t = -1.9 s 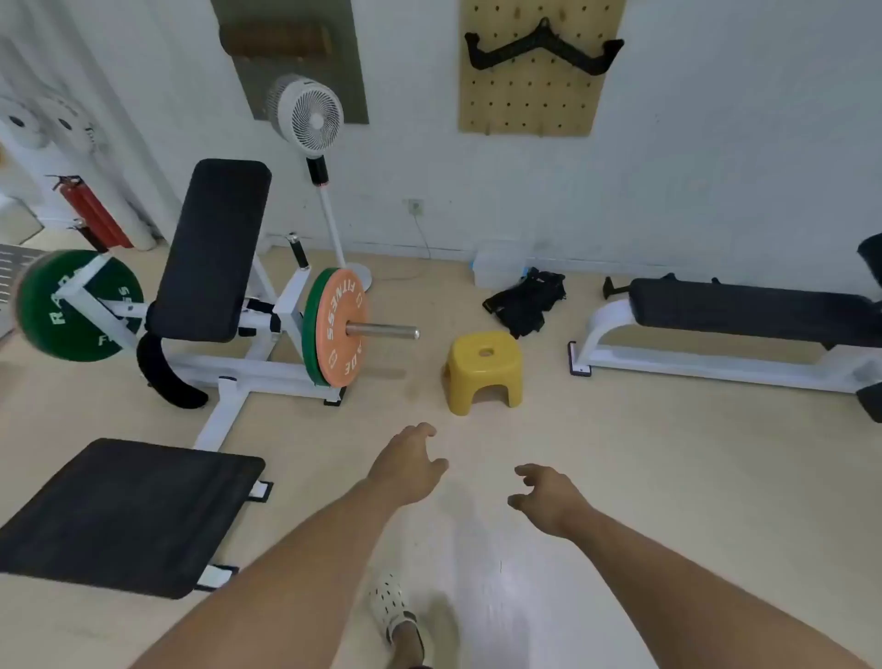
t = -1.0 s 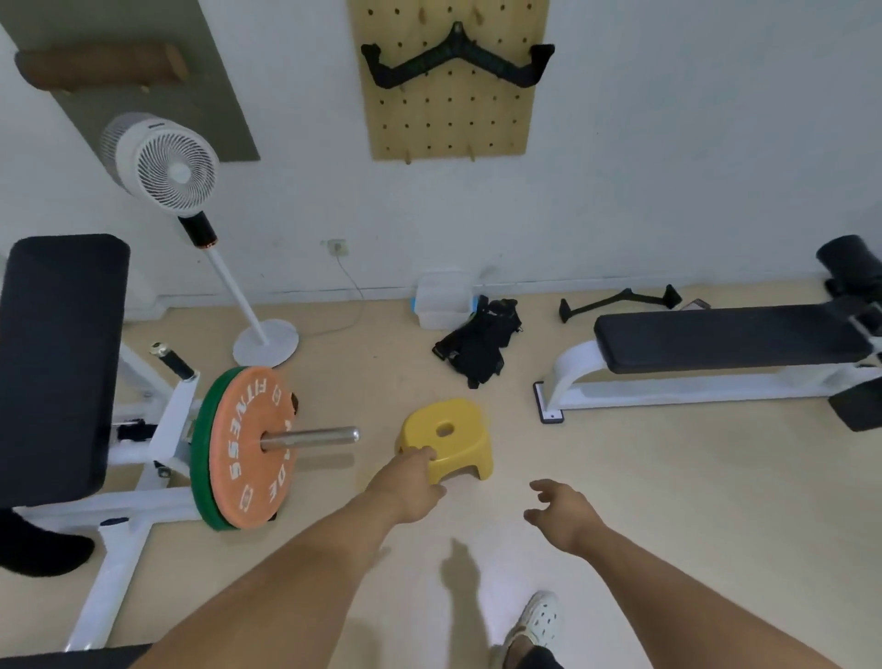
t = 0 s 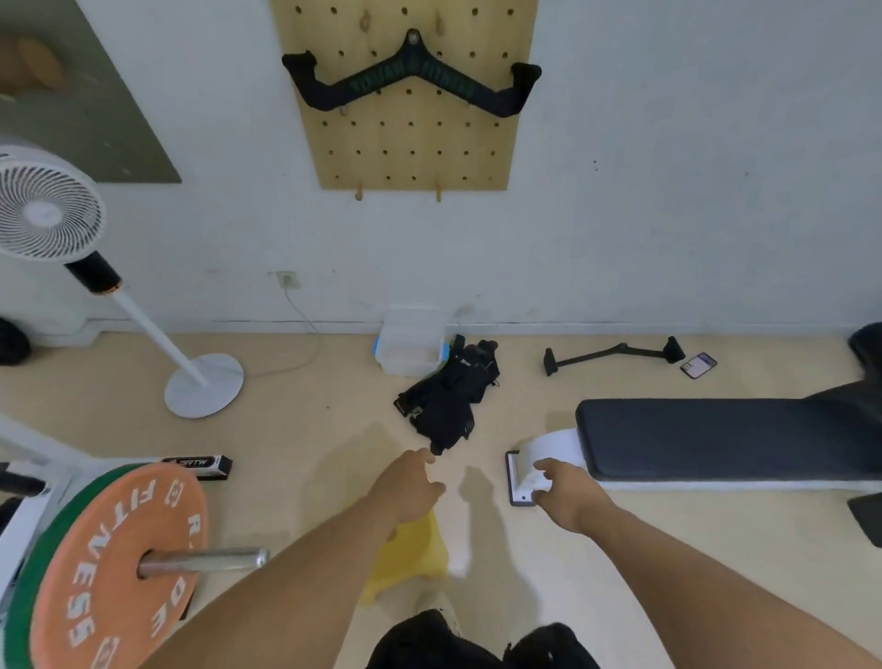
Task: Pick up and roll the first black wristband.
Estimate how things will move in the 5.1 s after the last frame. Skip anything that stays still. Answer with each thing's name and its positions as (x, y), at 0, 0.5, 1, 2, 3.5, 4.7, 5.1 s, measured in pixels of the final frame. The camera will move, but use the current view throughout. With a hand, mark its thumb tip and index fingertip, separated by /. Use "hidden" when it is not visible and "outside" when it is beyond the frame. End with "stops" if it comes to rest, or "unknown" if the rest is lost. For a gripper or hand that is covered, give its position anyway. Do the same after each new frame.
black XTEP wristband: hidden hidden (469, 364) (469, 364) (469, 364) (454, 375) (437, 319)
left hand: (441, 481)/(431, 455) (429, 415)/(419, 399) (436, 323)/(423, 315) (366, 291)/(366, 286) (404, 362)/(403, 347) (417, 355)/(420, 345) (409, 315)/(407, 326)
right hand: (537, 491)/(538, 462) (505, 423)/(500, 404) (513, 319)/(507, 307) (403, 289)/(410, 285) (420, 376)/(426, 362) (430, 383)/(438, 383) (421, 324)/(426, 311)

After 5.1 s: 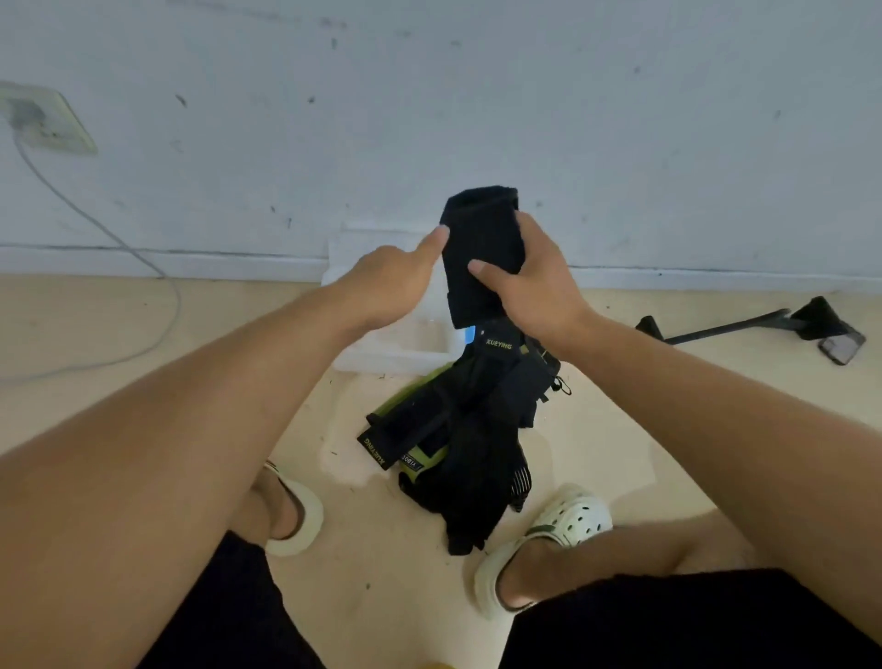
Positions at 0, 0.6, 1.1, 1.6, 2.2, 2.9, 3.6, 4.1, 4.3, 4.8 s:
black XTEP wristband: (481, 252) (429, 281) (428, 330) (444, 302) (464, 264) (425, 288) (424, 315) (390, 311) (353, 265) (433, 287)
black XTEP wristband: (524, 389) (524, 389) (529, 368) (508, 356) (580, 313) (549, 333) (527, 275) (481, 261) (461, 261) (522, 367)
left hand: (445, 226)/(418, 269) (436, 256)/(422, 224) (440, 307)/(462, 246) (443, 304)/(465, 236) (479, 268)/(493, 197) (444, 217)/(449, 200) (441, 225)/(464, 229) (413, 197)/(403, 182) (317, 152)/(330, 179) (438, 238)/(446, 255)
right hand: (474, 262)/(487, 221) (507, 360)/(506, 346) (512, 385)/(530, 389) (519, 355)/(521, 359) (526, 208)/(509, 265) (476, 293)/(479, 296) (514, 236)/(525, 201) (483, 351)/(477, 351) (487, 310)/(478, 316) (463, 349)/(461, 339)

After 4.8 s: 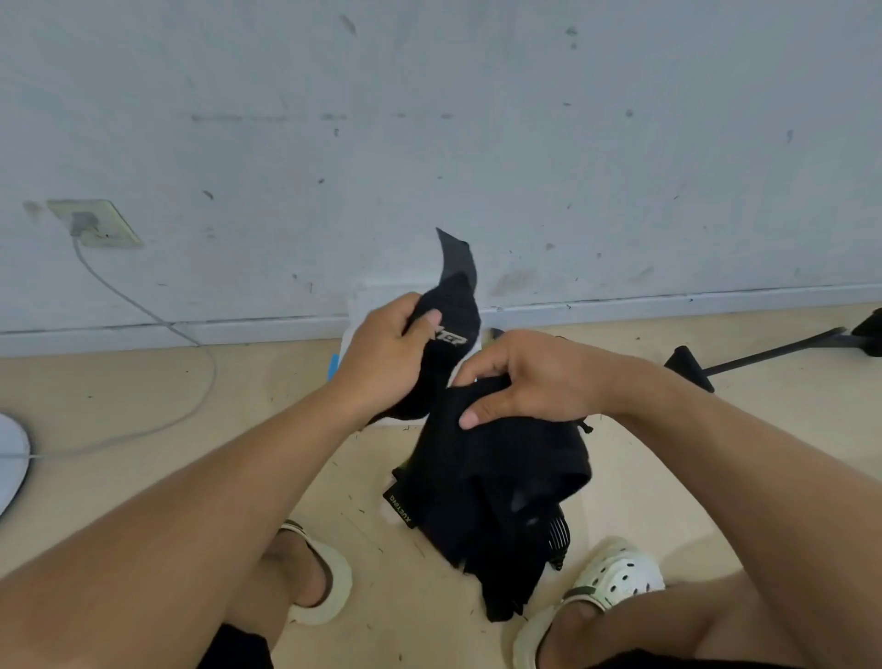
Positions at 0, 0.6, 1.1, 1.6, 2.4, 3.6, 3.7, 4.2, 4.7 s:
black XTEP wristband: (441, 345) (433, 389) (378, 387) (384, 361) (458, 415) (449, 331) (454, 338) (437, 359) (435, 351)
black XTEP wristband: (503, 455) (535, 393) (503, 361) (501, 368) (549, 407) (530, 431) (526, 431) (519, 444) (530, 440)
left hand: (432, 308)/(443, 322) (453, 358)/(448, 329) (403, 338)/(394, 308) (374, 294)/(372, 329) (479, 368)/(493, 344) (444, 294)/(431, 268) (456, 317)/(437, 263) (456, 306)/(431, 283) (440, 287)/(401, 258)
right hand: (461, 420)/(458, 410) (495, 375)/(513, 340) (566, 378)/(567, 370) (544, 350)/(566, 350) (490, 361)/(511, 356) (477, 321)/(491, 353) (487, 310)/(500, 346) (476, 318)/(467, 333) (476, 338)/(472, 351)

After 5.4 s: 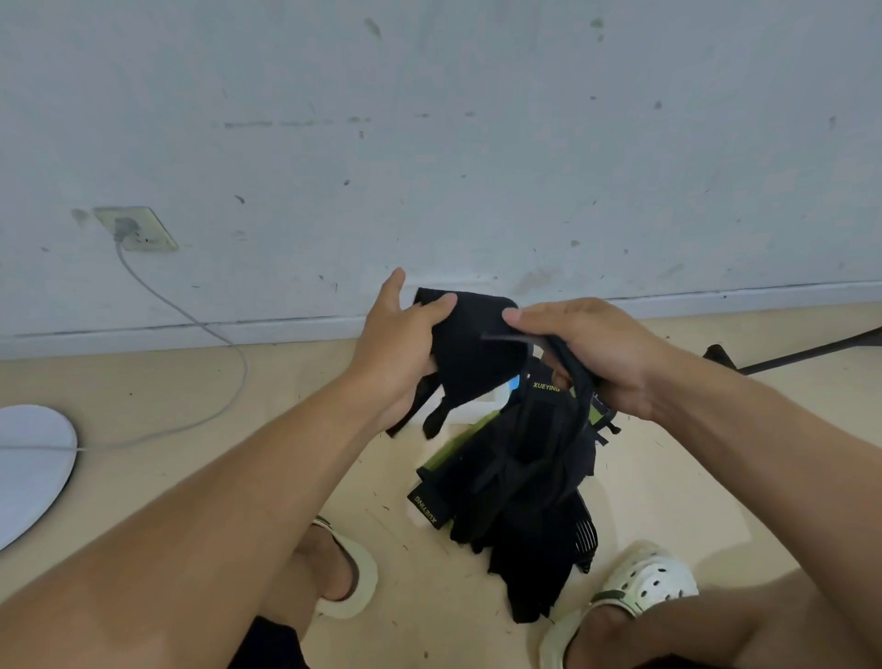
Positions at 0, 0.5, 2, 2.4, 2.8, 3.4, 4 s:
black XTEP wristband: (471, 345) (493, 346) (440, 309) (450, 316) (428, 301) (447, 297) (444, 297)
black XTEP wristband: (562, 428) (547, 416) (516, 411) (539, 426) (510, 403) (499, 405) (492, 397)
left hand: (452, 300)/(402, 266) (461, 316)/(422, 266) (428, 309)/(397, 239) (408, 300)/(382, 216) (405, 295)/(357, 242) (447, 306)/(410, 249) (462, 301)/(433, 250)
right hand: (506, 323)/(517, 348) (520, 286)/(505, 318) (488, 328)/(498, 289) (512, 373)/(488, 349) (505, 328)/(509, 334) (492, 321)/(497, 319) (491, 311)/(518, 299)

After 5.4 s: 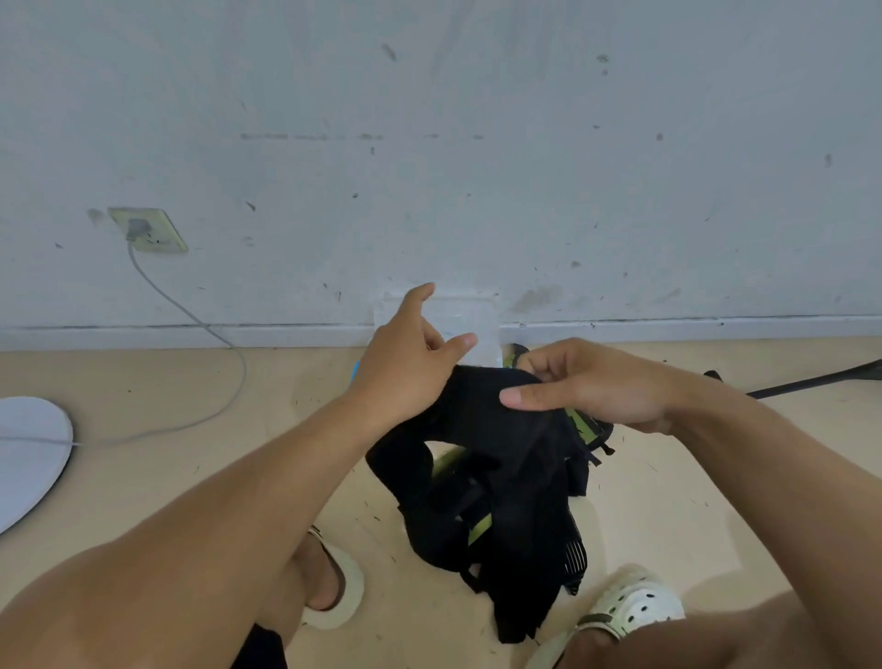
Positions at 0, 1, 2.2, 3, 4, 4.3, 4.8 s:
black XTEP wristband: (407, 462) (424, 505) stops
black XTEP wristband: (507, 425) (488, 397) (509, 373) (510, 383) (512, 393) (498, 383) (489, 379)
left hand: (474, 328)/(438, 280) (448, 295)/(428, 276) (516, 326)/(513, 314) (498, 304)/(527, 335) (503, 345)/(514, 339) (489, 323)/(512, 342) (476, 319)/(498, 324)
right hand: (494, 400)/(522, 409) (515, 398)/(518, 413) (533, 323)/(529, 322) (518, 333)/(529, 316) (514, 365)/(513, 339) (501, 342)/(501, 334) (488, 353)/(493, 312)

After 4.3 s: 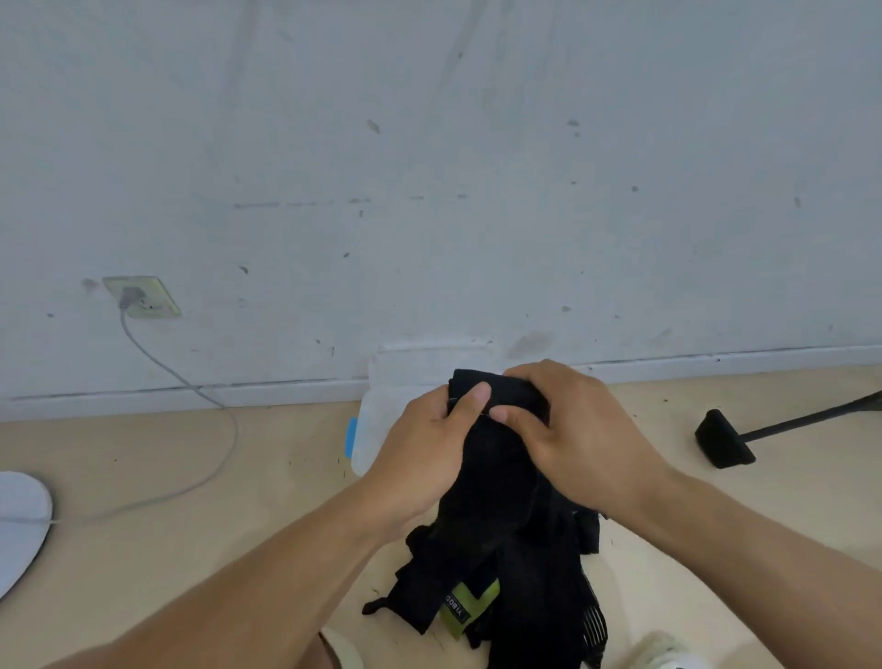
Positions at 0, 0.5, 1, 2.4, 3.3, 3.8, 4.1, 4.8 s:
black XTEP wristband: (493, 444) (484, 441) (493, 441) (479, 436) (482, 426) (475, 420) (482, 421) (474, 429)
left hand: (480, 382)/(505, 399) (467, 377)/(490, 381) (474, 383)/(486, 370) (476, 380)/(482, 377) (487, 377)/(468, 357) (461, 368)/(478, 373) (463, 356)/(495, 372) (476, 377)/(465, 348)
right hand: (493, 401)/(493, 392) (481, 414)/(483, 371) (501, 415)/(492, 389) (497, 398)/(495, 367) (498, 398)/(501, 362) (489, 413)/(502, 372) (492, 402)/(511, 383) (487, 405)/(468, 382)

